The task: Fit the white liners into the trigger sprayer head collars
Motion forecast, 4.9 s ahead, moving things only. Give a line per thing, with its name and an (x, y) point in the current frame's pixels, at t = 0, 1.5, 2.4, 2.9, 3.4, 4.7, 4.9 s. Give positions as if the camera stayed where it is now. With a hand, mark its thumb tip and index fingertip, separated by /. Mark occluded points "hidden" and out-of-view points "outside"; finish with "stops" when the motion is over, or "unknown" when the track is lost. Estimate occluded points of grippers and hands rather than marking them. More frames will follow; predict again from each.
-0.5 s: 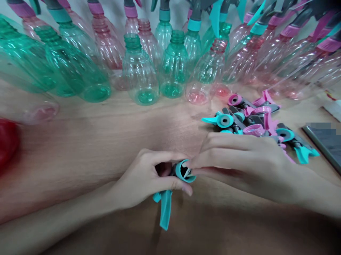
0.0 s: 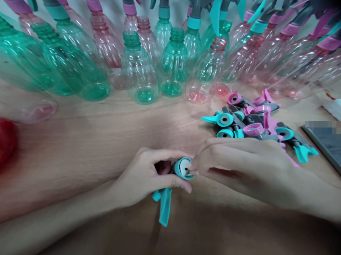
teal and grey trigger sprayer head: (170, 181) (172, 183) (171, 190) (188, 235) (207, 222) (218, 170) (215, 168)
white ring liner: (185, 168) (185, 170) (182, 178) (201, 223) (196, 202) (213, 161) (209, 155)
left hand: (191, 188)/(193, 166) (192, 193)/(184, 184) (191, 190)/(187, 169) (213, 248)/(207, 218) (212, 203)/(195, 186) (177, 181)/(189, 177) (175, 177)/(186, 179)
right hand: (201, 167)/(199, 177) (203, 176)/(197, 189) (186, 182)/(198, 162) outside/(229, 230) (228, 240)/(227, 200) (209, 165)/(217, 145) (208, 167)/(217, 147)

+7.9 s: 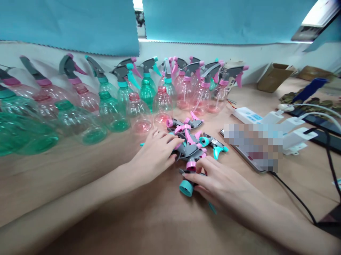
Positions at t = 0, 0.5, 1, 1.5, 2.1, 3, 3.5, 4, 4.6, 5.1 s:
teal and grey trigger sprayer head: (192, 184) (194, 178) (197, 177) stops
pink and grey trigger sprayer head: (188, 150) (186, 156) (153, 226) (152, 223) (153, 220) (153, 234) (152, 239) (152, 230) (153, 229) (148, 240)
white ring liner: hidden hidden (146, 220) (143, 214) (146, 211) (139, 225) (139, 231) (119, 215) (138, 221) (137, 232)
left hand: (175, 154)/(183, 145) (178, 164)/(180, 153) (155, 232)/(144, 219) (140, 227)/(137, 223) (138, 224)/(147, 209) (134, 223)/(137, 226) (132, 227)/(138, 240) (97, 220)/(115, 229) (123, 226)/(141, 225) (127, 227)/(138, 230)
right hand: (199, 183)/(185, 179) (200, 182)/(190, 179) (148, 239)/(145, 211) (146, 227)/(142, 212) (144, 224)/(142, 214) (138, 248)/(140, 228) outside/(138, 227) (136, 246)/(142, 217) (135, 249)/(140, 218) (134, 254)/(134, 228)

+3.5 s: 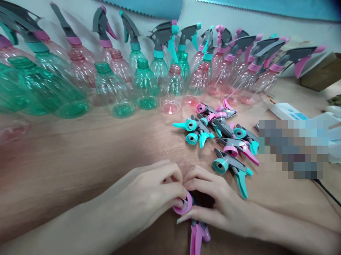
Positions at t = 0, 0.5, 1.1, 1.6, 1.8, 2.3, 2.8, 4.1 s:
pink and grey trigger sprayer head: (190, 212) (191, 205) (193, 204) (190, 213) (190, 216) (192, 221) (190, 218) (190, 204)
white ring liner: (183, 203) (187, 186) (192, 195) (186, 204) (186, 208) (185, 212) (185, 208) (189, 194)
left hand: (175, 198)/(182, 211) (164, 186)/(185, 198) (177, 196)/(196, 199) (173, 198)/(189, 202) (170, 204)/(184, 208) (175, 210)/(176, 215) (178, 206)/(179, 212) (193, 216)/(192, 191)
right hand: (181, 225)/(178, 200) (182, 216)/(182, 191) (182, 218)/(183, 192) (182, 223)/(180, 200) (182, 225)/(180, 203) (186, 233)/(183, 207) (185, 226)/(181, 203) (190, 205)/(188, 190)

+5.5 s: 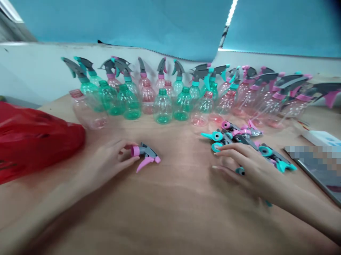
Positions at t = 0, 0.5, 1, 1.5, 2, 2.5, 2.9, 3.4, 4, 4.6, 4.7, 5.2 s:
pink and grey trigger sprayer head: (146, 154) (122, 145) (125, 143) stops
teal and grey trigger sprayer head: (223, 139) (223, 139) (222, 139) (224, 164) (212, 183) (184, 178) (174, 174) (175, 169) (173, 165) (176, 168) stops
white ring liner: hidden hidden hidden (226, 154) (209, 166) (182, 170) (178, 170) (179, 168) (174, 164) (178, 168) (178, 169) (175, 163)
left hand: (139, 157)/(137, 150) (119, 144)/(118, 136) (195, 158)/(197, 158) (229, 152)/(226, 148) (206, 183)/(212, 159) (191, 180)/(191, 170) (186, 173)/(188, 161) (179, 167)/(186, 154) (176, 165)/(179, 155) (179, 167)/(181, 157) (179, 167)/(180, 159) (177, 164)/(179, 158)
right hand: (220, 168)/(217, 157) (224, 143)/(222, 132) (215, 137)/(218, 133) (227, 162)/(226, 152) (219, 174)/(211, 162) (195, 173)/(193, 172) (191, 171)/(183, 181) (200, 213)/(183, 180) (189, 175)/(174, 161) (185, 182)/(179, 167) (186, 184)/(179, 168) (181, 172)/(177, 172)

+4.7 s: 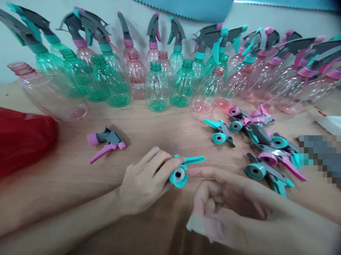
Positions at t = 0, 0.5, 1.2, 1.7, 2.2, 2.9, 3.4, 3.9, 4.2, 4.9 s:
teal and grey trigger sprayer head: (176, 172) (174, 169) (174, 170) (174, 171) (178, 178) (176, 182) (175, 182) (175, 187) (175, 183) (176, 186)
white ring liner: (179, 175) (177, 173) (177, 173) (176, 176) (179, 184) (179, 183) (178, 182) (178, 187) (179, 182) hidden
left hand: (181, 174)/(182, 161) (178, 169)/(180, 159) (180, 170)/(179, 159) (182, 171)/(180, 164) (188, 188)/(187, 171) (189, 189)/(185, 175) (191, 191)/(185, 173) (190, 191)/(185, 178) (192, 191)/(184, 174) (193, 193)/(182, 181)
right hand: (198, 221)/(183, 181) (186, 191)/(179, 183) (180, 176)/(178, 183) (181, 177)/(181, 179) (204, 186)/(195, 200) (192, 188)/(189, 191) (193, 185)/(189, 189) (189, 190)/(187, 199) (202, 191)/(198, 198) unknown

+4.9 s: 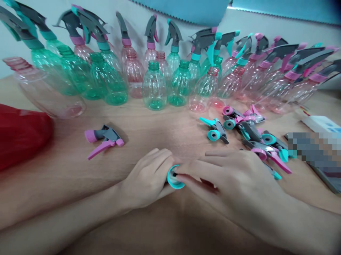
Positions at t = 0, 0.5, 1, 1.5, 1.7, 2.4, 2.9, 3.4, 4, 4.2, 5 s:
teal and grey trigger sprayer head: (173, 176) (176, 182) (176, 179) (140, 178) (109, 172) (113, 157) (111, 154) (110, 150) stops
teal and grey trigger sprayer head: (217, 130) (217, 130) (217, 130) (217, 130) (217, 130) (217, 130) (217, 130) (216, 129) (203, 149) (187, 153) (179, 160)
white ring liner: hidden hidden (177, 183) (129, 181) (90, 186) hidden hidden hidden hidden hidden hidden
left hand: (188, 183)/(179, 174) (180, 176)/(176, 181) (186, 184)/(179, 176) (141, 189)/(139, 171) (102, 183)/(109, 169) (101, 165)/(94, 157) unknown

